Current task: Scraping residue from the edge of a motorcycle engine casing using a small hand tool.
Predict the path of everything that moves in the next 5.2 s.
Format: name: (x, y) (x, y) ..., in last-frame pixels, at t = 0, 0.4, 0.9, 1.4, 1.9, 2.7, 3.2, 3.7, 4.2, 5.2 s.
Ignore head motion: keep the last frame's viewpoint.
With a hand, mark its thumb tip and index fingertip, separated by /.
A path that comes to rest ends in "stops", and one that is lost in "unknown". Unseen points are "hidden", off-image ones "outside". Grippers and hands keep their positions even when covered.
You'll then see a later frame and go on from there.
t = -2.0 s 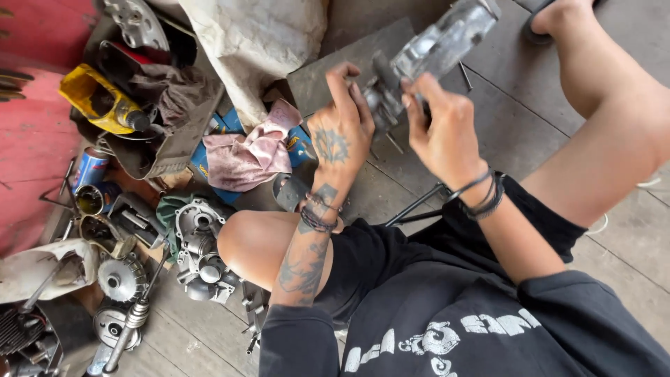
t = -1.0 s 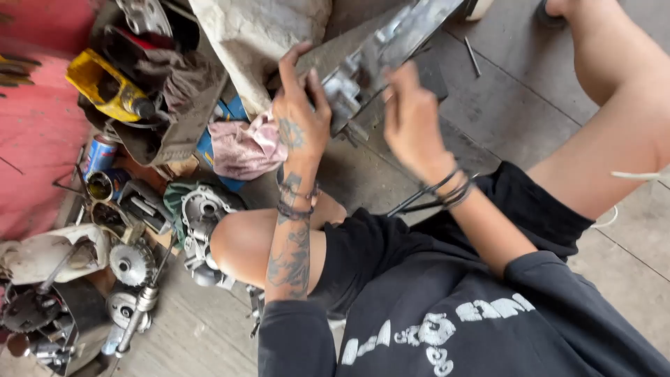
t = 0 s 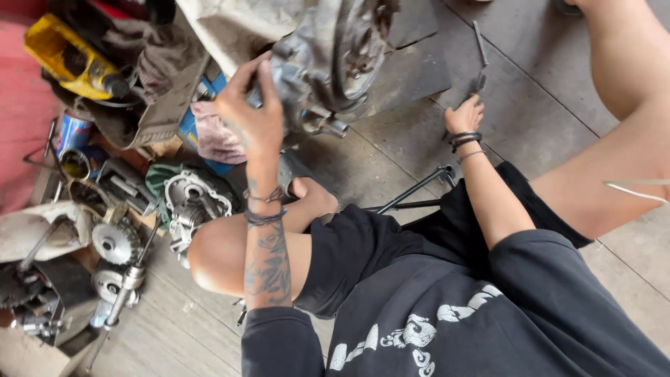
silver motorcycle engine casing: (330, 58) (327, 50) (336, 10) (336, 18) (329, 73) (355, 60) (314, 80) (318, 82) (351, 48) (345, 41)
pink cloth: (218, 134) (218, 134) (218, 134) (275, 150) outside (436, 50) (388, 2) (374, 13) (443, 40) (519, 46)
small black wire brush: (474, 89) (445, 122) stops
left hand: (265, 64)/(270, 53) (303, 52)/(284, 34) (319, 60)/(291, 40) (315, 49)/(287, 31) (329, 65)/(306, 44) (320, 67)/(301, 47) (310, 52)/(300, 41) (307, 52)/(295, 39) (315, 52)/(303, 39) (284, 48)/(277, 38)
right hand: (451, 108)/(473, 98) (333, 149)/(336, 150) (554, 19)/outside (566, 160)/(534, 92) (357, 22)/outside outside (340, 85)/(347, 55) (324, 88)/(338, 56) (390, 31)/(396, 10) (338, 77)/(348, 56)

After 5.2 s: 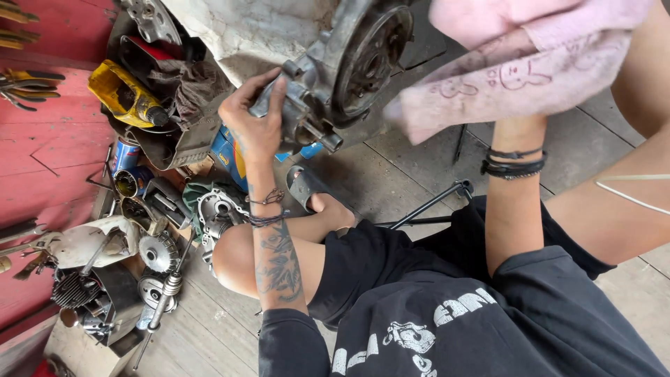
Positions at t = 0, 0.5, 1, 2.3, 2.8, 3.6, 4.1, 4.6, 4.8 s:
silver motorcycle engine casing: (340, 68) (336, 54) (338, 67) (360, 54) (363, 47) (357, 35) (355, 43) (351, 51) (351, 52)
pink cloth: (523, 58) (348, 110) (337, 148) (586, 48) (508, 85) (497, 83) stops
thin metal scraper rod: (493, 55) (493, 55) (493, 55) (493, 55) (493, 55) (461, 71) (424, 89) (358, 87) (353, 91)
left hand: (284, 79)/(278, 70) (271, 74)/(276, 74) (267, 76)/(275, 76) (288, 59)/(299, 57) (298, 62)/(298, 59) (304, 71)/(304, 63) (296, 63)/(296, 57) (306, 66)/(308, 61) (306, 69)/(306, 66)
right hand: (339, 99)/(347, 80) (333, 125)/(337, 102) (326, 147)/(324, 122) (542, 61)/(539, 86) (528, 46)/(547, 13) (496, 68)/(504, 59) (405, 71)/(401, 70) (371, 96)/(365, 91) (361, 94)/(364, 95)

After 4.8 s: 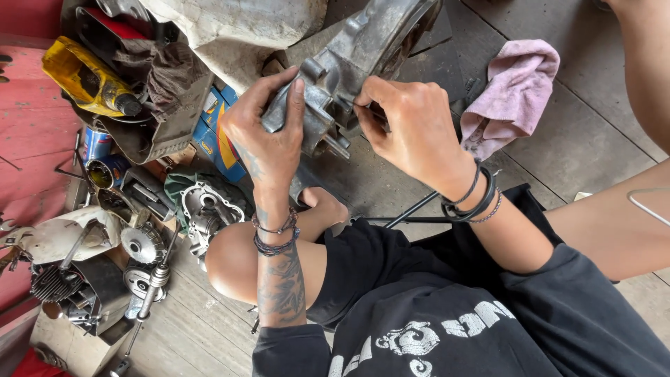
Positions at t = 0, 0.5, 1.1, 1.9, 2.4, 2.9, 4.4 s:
silver motorcycle engine casing: (354, 61) (352, 63) (352, 65) (352, 56) (358, 53) (352, 49) (373, 60)
thin metal scraper rod: (354, 103) (345, 102) (338, 114) (333, 106) (356, 83) (343, 92) (347, 113)
left hand: (300, 82)/(299, 75) (295, 80)/(292, 73) (289, 73)/(290, 69) (286, 74)/(288, 70) (291, 76)/(290, 69) (292, 76)/(287, 69) (306, 87)/(307, 79)
right hand: (363, 104)/(367, 106) (359, 104)/(361, 106) (348, 127)/(348, 129) (340, 121)/(343, 127) (370, 86)/(365, 90) (351, 85)/(371, 91) (357, 112)/(367, 122)

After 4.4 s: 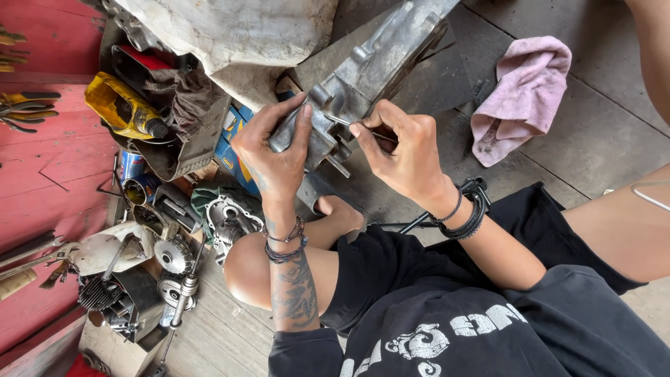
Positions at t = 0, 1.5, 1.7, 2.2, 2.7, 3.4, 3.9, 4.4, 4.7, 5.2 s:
thin metal scraper rod: (348, 124) (349, 122) (357, 113) (351, 121) (348, 117) (353, 117) (349, 122) (350, 118) (341, 120) (350, 118)

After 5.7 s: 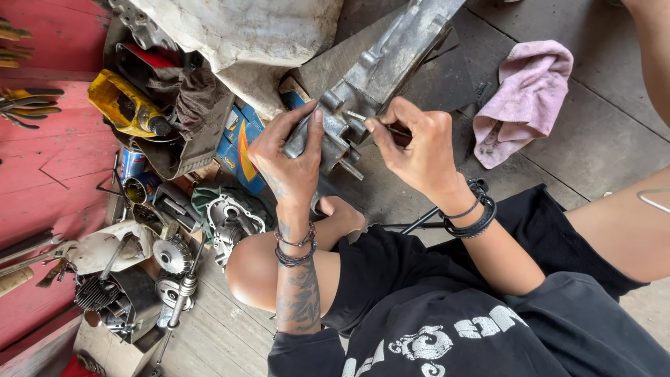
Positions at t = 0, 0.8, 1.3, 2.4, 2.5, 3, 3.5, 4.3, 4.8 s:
silver motorcycle engine casing: (377, 69) (375, 68) (372, 68) (371, 69) (371, 72) (372, 76) (392, 81) (374, 80) (354, 78)
thin metal scraper rod: (363, 118) (358, 119) (363, 111) (373, 113) (378, 99) (372, 95) (370, 111) (375, 107) (341, 129)
left hand: (316, 107)/(317, 100) (317, 106)/(318, 99) (316, 105)/(317, 99) (318, 104)/(317, 96) (319, 105)/(318, 98) (326, 106)/(322, 98) (334, 108)/(331, 101) (322, 91)/(320, 96) (289, 91)/(293, 97)
right hand: (372, 113)/(384, 128) (367, 115)/(382, 130) (372, 112)/(383, 125) (390, 120)/(391, 123) (393, 117)/(393, 122) (378, 105)/(412, 117) (392, 107)/(413, 121) (386, 104)/(397, 113) (358, 142)/(352, 139)

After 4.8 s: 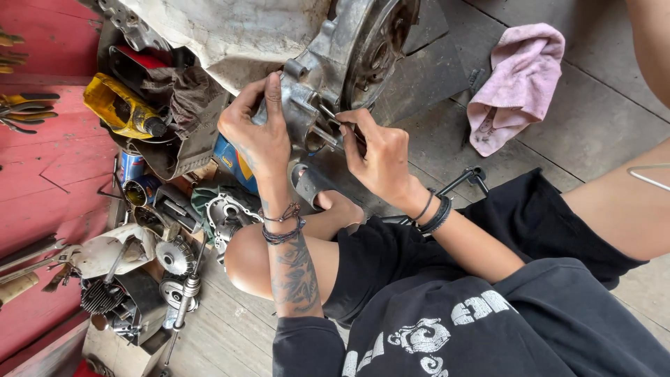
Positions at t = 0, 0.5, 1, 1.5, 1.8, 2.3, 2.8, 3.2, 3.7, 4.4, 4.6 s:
silver motorcycle engine casing: (340, 61) (324, 65) (320, 72) (326, 84) (321, 90) stops
thin metal scraper rod: (331, 114) (341, 111) (344, 106) (335, 102) (337, 98) (333, 98) (335, 98) (349, 72) (348, 82) (347, 90) (347, 79)
left hand: (276, 75)/(281, 83) (275, 79)/(275, 74) (276, 85)/(273, 75) (264, 89)/(262, 80) (262, 92)/(261, 80) (262, 92)/(261, 80) (264, 92)/(262, 79) (275, 79)/(264, 66) (275, 80)/(263, 64) (279, 82)/(268, 65) (280, 81)/(270, 65)
right hand: (348, 126)/(342, 123) (352, 118)/(348, 118) (357, 118)/(352, 114) (348, 108)/(342, 107) (350, 108)/(346, 106) (345, 106)/(343, 107) (350, 106)/(346, 103) (367, 68)/(366, 78) (360, 75)/(370, 85) (365, 82)/(372, 95) (371, 78)/(367, 90)

